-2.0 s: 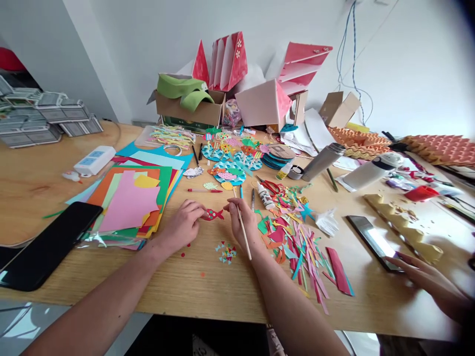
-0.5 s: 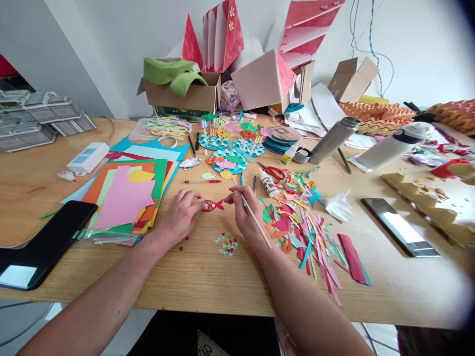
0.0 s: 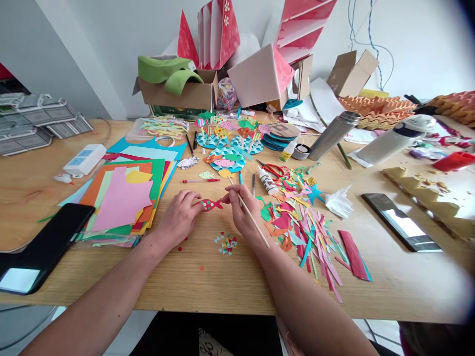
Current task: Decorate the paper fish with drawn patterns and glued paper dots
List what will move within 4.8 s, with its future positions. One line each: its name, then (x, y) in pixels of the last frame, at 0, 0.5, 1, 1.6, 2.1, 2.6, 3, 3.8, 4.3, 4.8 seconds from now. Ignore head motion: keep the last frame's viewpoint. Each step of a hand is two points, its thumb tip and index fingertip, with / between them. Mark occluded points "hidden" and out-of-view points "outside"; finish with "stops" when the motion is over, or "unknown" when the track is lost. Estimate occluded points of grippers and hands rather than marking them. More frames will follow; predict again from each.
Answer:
red paper fish with dots: (210, 206) (208, 205) (204, 205) (203, 206) (202, 206) (202, 205) (201, 206) (200, 202) (203, 200) (205, 205)
thin wooden stick: (251, 216) (227, 221) (220, 223) (222, 219) (225, 219) (232, 215) (228, 219) (234, 220) (237, 208) (236, 213)
left hand: (193, 209)/(206, 208) (192, 210)/(206, 210) (192, 211)/(206, 213) (188, 208)/(202, 210) (185, 207)/(198, 203) (192, 198)/(190, 192) (196, 203)/(194, 192) (196, 201)/(194, 193) (198, 199)/(196, 189) (205, 205)/(206, 206)
right hand: (230, 191)/(224, 192) (214, 202)/(206, 203) (211, 205)/(206, 208) (211, 202)/(206, 209) (213, 200)/(207, 206) (215, 196)/(210, 200) (212, 199)/(206, 204) (216, 199)/(207, 201) (216, 195)/(222, 187) (209, 203)/(216, 191)

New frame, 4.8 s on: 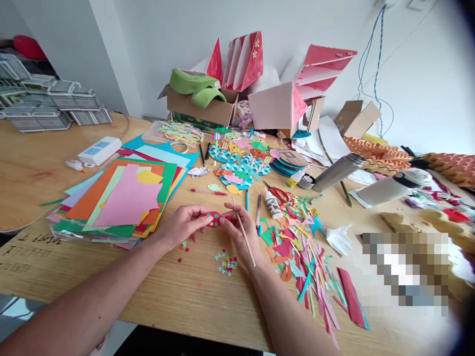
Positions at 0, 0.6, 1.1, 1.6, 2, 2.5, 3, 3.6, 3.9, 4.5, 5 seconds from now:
red paper fish with dots: (214, 219) (212, 226) (212, 224) (214, 223) (214, 223) (212, 226) (211, 228) (214, 223) (215, 221) stops
left hand: (215, 219)/(213, 220) (214, 227)/(210, 230) (211, 220)/(208, 225) (211, 223)/(209, 226) (211, 223)/(209, 228) (211, 226)/(207, 230) (211, 229)/(209, 232) (210, 223)/(207, 226) (208, 221)/(204, 222) stops
right hand: (219, 218)/(225, 206) (215, 221)/(220, 210) (218, 221)/(220, 211) (215, 224)/(219, 211) (212, 228)/(216, 212) (215, 225)/(218, 212) (216, 225)/(218, 212) (223, 218)/(226, 210) (227, 216)/(230, 209) (228, 215)/(232, 209) (223, 218)/(227, 209)

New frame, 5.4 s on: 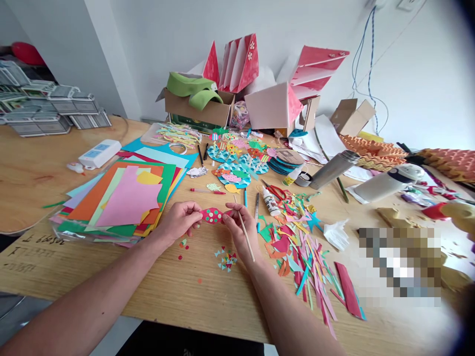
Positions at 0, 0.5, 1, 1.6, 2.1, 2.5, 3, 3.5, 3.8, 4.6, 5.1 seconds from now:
thin wooden stick: (244, 230) (245, 230) (240, 229) (237, 232) (236, 235) (237, 233) (236, 232) (238, 230) (250, 229) (253, 228) (246, 228)
left hand: (205, 215)/(203, 217) (206, 216)/(203, 219) (209, 217)/(206, 220) (212, 222)/(209, 224) (212, 222)/(209, 225) (208, 220)/(206, 224) (211, 226)/(207, 230) (210, 226)/(207, 228) (211, 224)/(207, 227) (208, 222)/(205, 226) (208, 220)/(205, 224)
right hand: (223, 214)/(226, 207) (223, 215)/(226, 207) (217, 220)/(222, 207) (215, 224)/(219, 209) (211, 226)/(216, 210) (214, 224)/(218, 209) (210, 224)/(218, 209) (215, 220)/(220, 207) (234, 207)/(232, 205) (238, 204)/(235, 212) (229, 208)/(232, 212)

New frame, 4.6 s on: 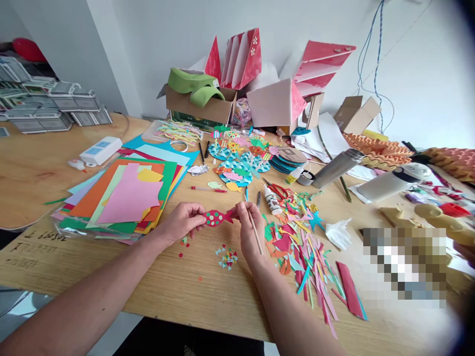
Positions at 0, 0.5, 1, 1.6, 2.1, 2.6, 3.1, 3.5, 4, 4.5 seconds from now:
thin wooden stick: (254, 226) (247, 226) (244, 225) (246, 228) (245, 227) (241, 228) (236, 229) stops
left hand: (209, 220)/(205, 224) (208, 218)/(206, 221) (207, 216)/(204, 218) (208, 216)/(204, 218) (208, 214)/(205, 217) (206, 214)/(205, 213) (191, 198)/(175, 168) (191, 198)/(177, 167) (200, 208)/(201, 183) (199, 215)/(205, 189)
right hand: (240, 202)/(236, 210) (230, 206)/(233, 210) (226, 208)/(231, 206) (224, 211)/(227, 205) (223, 211)/(228, 205) (227, 210)/(232, 206) (230, 212)/(230, 210) (232, 214)/(229, 210) (232, 214)/(228, 209) (229, 212)/(226, 207)

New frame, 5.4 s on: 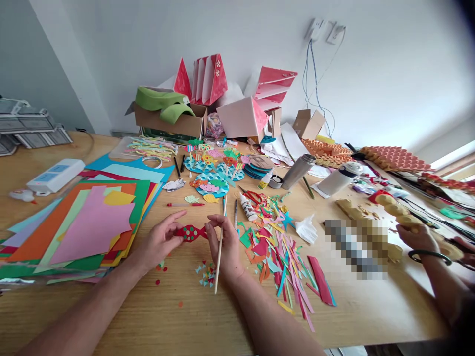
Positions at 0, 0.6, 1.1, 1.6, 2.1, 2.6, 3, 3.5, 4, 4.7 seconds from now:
left hand: (186, 236)/(188, 212) (183, 232)/(184, 210) (183, 232)/(183, 210) (183, 232)/(183, 210) (183, 231)/(183, 211) (184, 230)/(183, 210) (183, 230)/(184, 211) (182, 230)/(183, 211) (175, 229)/(177, 209) (171, 241)/(191, 218)
right hand: (210, 225)/(209, 220) (212, 219)/(207, 219) (203, 227)/(204, 219) (201, 228)/(204, 220) (203, 226)/(205, 220) (201, 228)/(203, 221) (195, 232)/(200, 222) (200, 227)/(203, 221) (209, 227)/(207, 222) (213, 231)/(205, 229)

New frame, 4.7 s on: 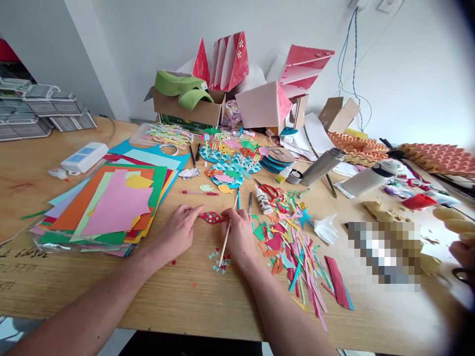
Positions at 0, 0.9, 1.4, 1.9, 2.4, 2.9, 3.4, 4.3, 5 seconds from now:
thin wooden stick: (228, 232) (245, 228) (243, 229) stops
left hand: (186, 226)/(206, 206) (180, 225)/(202, 210) (158, 237)/(183, 217) (152, 252)/(181, 236) (153, 247)/(179, 228) (157, 245)/(181, 230) (166, 244)/(190, 228) (162, 260)/(186, 249) (163, 269)/(189, 259)
right hand: (227, 221)/(219, 218) (241, 213)/(233, 208) (239, 214)/(230, 210) (237, 214)/(228, 211) (236, 214)/(227, 212) stops

